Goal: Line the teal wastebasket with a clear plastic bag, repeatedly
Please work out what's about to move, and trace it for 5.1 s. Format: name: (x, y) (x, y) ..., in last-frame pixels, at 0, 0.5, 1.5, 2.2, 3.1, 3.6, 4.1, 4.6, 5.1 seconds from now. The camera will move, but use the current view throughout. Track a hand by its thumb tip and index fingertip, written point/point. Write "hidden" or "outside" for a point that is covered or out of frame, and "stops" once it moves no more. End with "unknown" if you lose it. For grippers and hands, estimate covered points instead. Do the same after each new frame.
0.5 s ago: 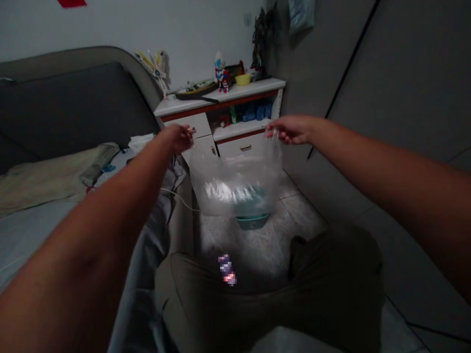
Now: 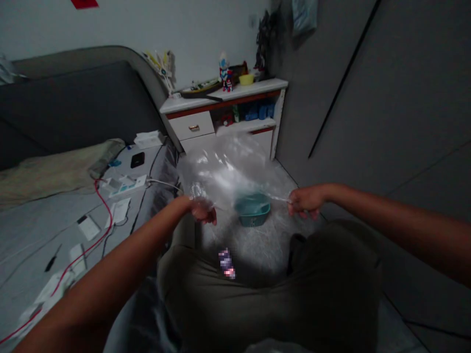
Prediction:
clear plastic bag: (235, 178) (251, 206) (253, 191) (248, 194) (248, 190) (251, 200) stops
left hand: (213, 182)/(211, 188) (224, 196)/(221, 188) (220, 195)/(219, 173) (228, 193)/(222, 175) (234, 192)/(233, 186) (234, 199)/(233, 196) (222, 195)/(221, 192) (233, 204)/(234, 201) (229, 210)/(230, 212)

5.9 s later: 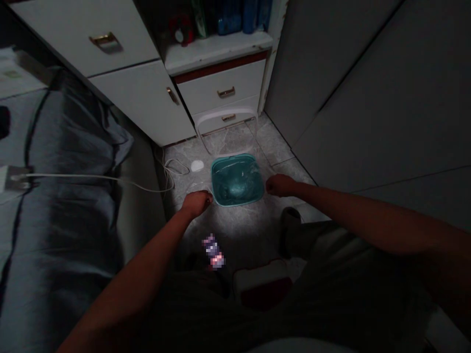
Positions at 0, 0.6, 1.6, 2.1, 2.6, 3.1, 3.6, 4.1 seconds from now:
left hand: (208, 203)/(211, 205) (208, 176)/(207, 177) (212, 169)/(213, 171) (215, 158)/(210, 165) (212, 157)/(209, 162) (216, 183)/(213, 174) (215, 185)/(214, 175) (214, 181)/(212, 174)
right hand: (270, 192)/(269, 193) (261, 165)/(261, 160) (258, 158)/(258, 162) (257, 157)/(257, 159) (260, 154)/(260, 155) (233, 196)/(232, 199) (228, 179)/(227, 178) (237, 182)/(230, 186)

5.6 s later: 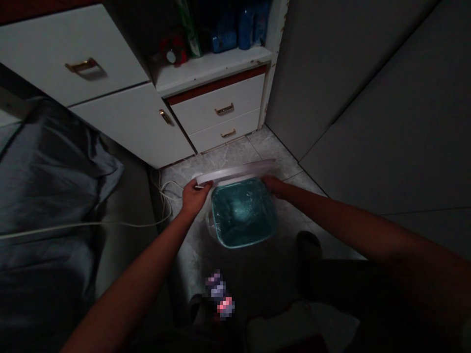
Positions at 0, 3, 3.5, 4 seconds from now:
white hinged wastebasket rim: (235, 173) (242, 210) stops
left hand: (212, 182)/(207, 183) (219, 225)/(212, 202) stops

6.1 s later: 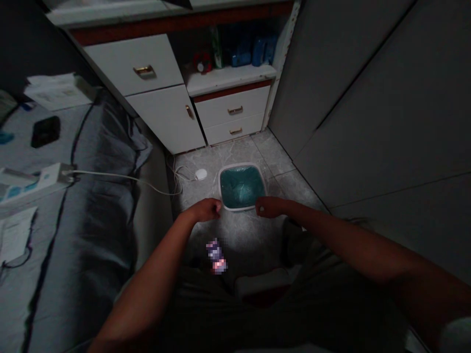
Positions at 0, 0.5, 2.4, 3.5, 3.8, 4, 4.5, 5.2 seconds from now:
clear plastic bag: (241, 188) (241, 188) (242, 187) (244, 184) (243, 189) (240, 193) (255, 232) (246, 237)
white hinged wastebasket rim: (242, 187) (241, 174) (236, 145) stops
left hand: (218, 217)/(216, 214) (218, 219)/(223, 201) (210, 197)/(214, 195) (195, 184)/(204, 185) (187, 199)/(194, 201) (170, 220)/(171, 219) (107, 277)/(96, 242) unknown
right hand: (262, 214)/(259, 216) (266, 178)/(257, 184) (275, 185)/(268, 184) (273, 166)/(281, 144) (284, 159)/(287, 145) (285, 166)/(276, 152) (370, 190)/(323, 182) (283, 223)/(273, 215)

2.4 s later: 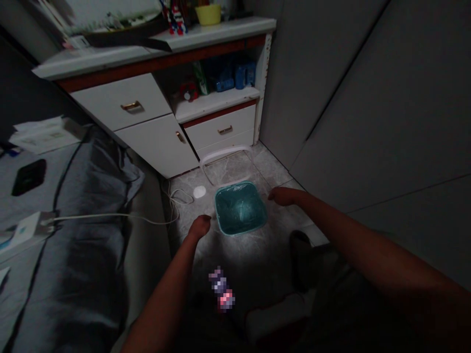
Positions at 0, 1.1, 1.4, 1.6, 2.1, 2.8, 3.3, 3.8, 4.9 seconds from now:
clear plastic bag: (241, 208) (240, 211) (238, 217) (234, 225) (244, 284) (249, 267) (247, 247) (249, 241) (247, 251)
white hinged wastebasket rim: (228, 165) (228, 165) (228, 165) (228, 165) (228, 165) (228, 165) (228, 165) (228, 165) (239, 209)
left hand: (208, 222)/(212, 219) (186, 222)/(197, 219) (176, 244)/(185, 244) (154, 281)/(157, 277) outside unknown
right hand: (274, 203)/(267, 202) (268, 186)/(273, 162) (279, 178)/(279, 163) (280, 189)/(269, 173) (376, 227)/(323, 210) (288, 249)/(276, 239) (283, 220)/(281, 219) (275, 192)/(272, 191) (270, 226)/(277, 229)

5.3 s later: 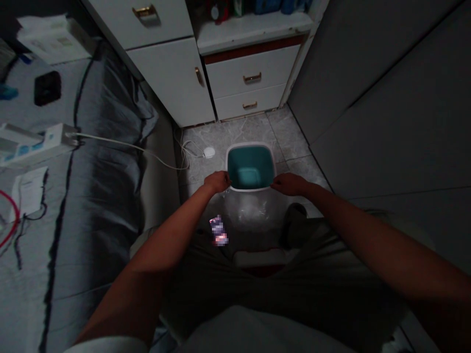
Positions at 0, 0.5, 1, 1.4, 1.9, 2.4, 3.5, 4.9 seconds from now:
white hinged wastebasket rim: (250, 166) (250, 166) (251, 165) (251, 165) (251, 165) (250, 165) (252, 125) (247, 120)
left hand: (231, 182)/(229, 183) (226, 159)/(218, 169) (128, 74)/(173, 145) (177, 104)/(198, 135) (221, 140)/(215, 152) (225, 184)/(223, 185) (218, 174)/(219, 174) (220, 188)/(219, 185)
right hand: (270, 185)/(277, 191) (268, 154)/(277, 168) (464, 12)/(338, 138) (326, 85)/(303, 124) (276, 130)/(279, 151) (261, 187)/(265, 188) (278, 120)/(269, 112) (291, 193)/(293, 194)

